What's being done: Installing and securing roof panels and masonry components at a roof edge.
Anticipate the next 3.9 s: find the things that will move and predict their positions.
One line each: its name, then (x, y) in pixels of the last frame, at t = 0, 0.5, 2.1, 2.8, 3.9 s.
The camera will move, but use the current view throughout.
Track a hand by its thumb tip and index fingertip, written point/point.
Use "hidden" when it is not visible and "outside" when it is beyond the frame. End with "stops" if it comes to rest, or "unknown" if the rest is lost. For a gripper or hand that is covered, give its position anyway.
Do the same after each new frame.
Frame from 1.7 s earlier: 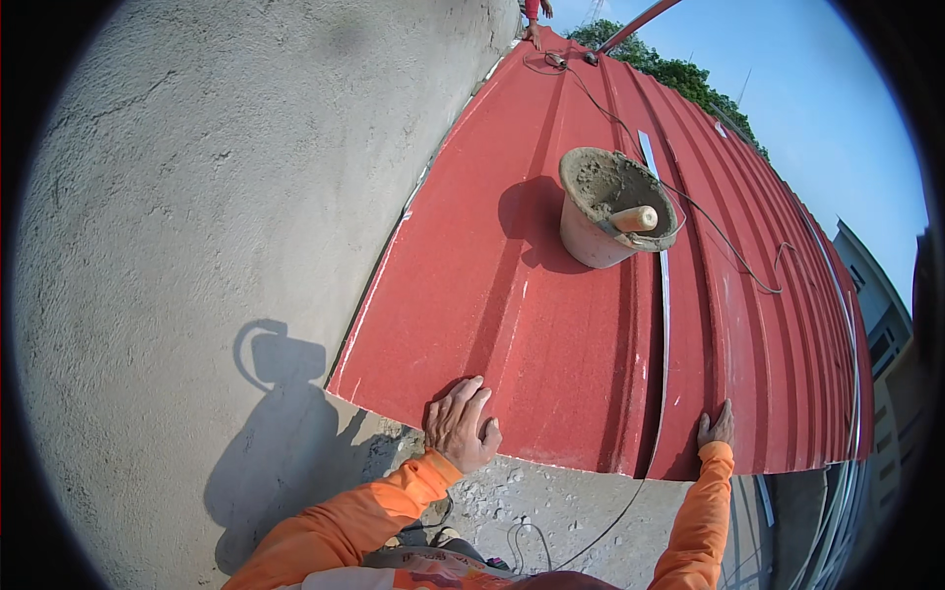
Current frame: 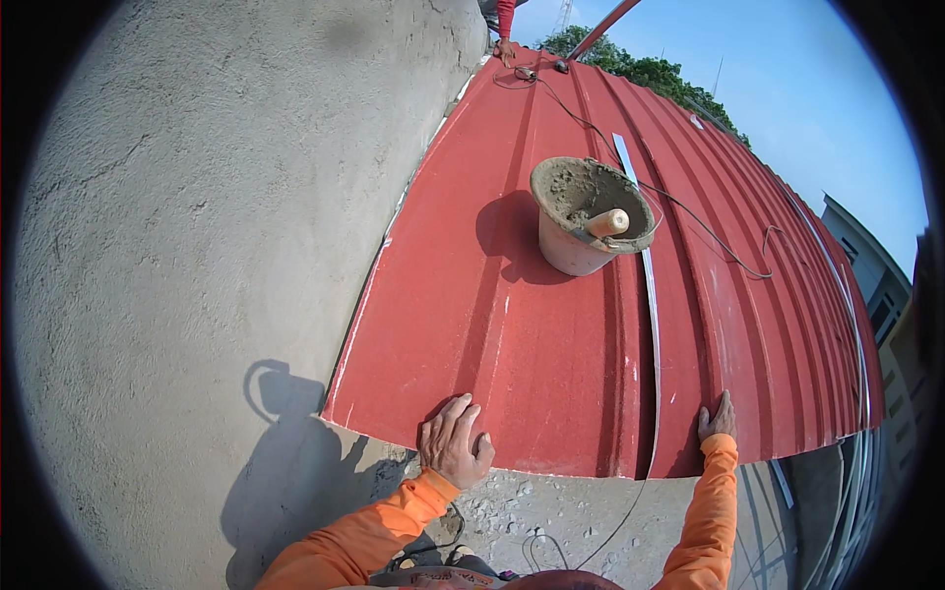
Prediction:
long silver metal strip: (650, 280) (650, 280) (650, 280) (672, 412) outside
right hand: (706, 411)/(730, 391) (706, 411)/(730, 391) (775, 557)/(778, 542) (643, 567)/(630, 572) outside

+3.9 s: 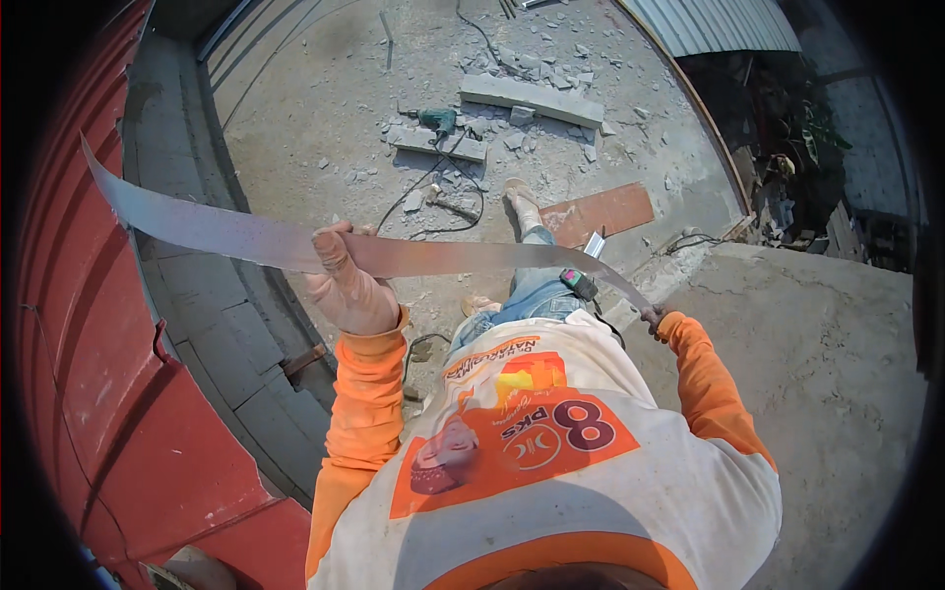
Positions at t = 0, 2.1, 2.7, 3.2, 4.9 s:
hammer with dark handle: (450, 205) (335, 145) hidden hidden hidden
red ribbed roof panel: (244, 553) (244, 553) (244, 553) (244, 553) (258, 582)
left hand: (313, 241)/(332, 227) (474, 360)/(472, 357) outside outside outside
right hand: (642, 309)/(646, 320) (369, 133)/(379, 142) unknown

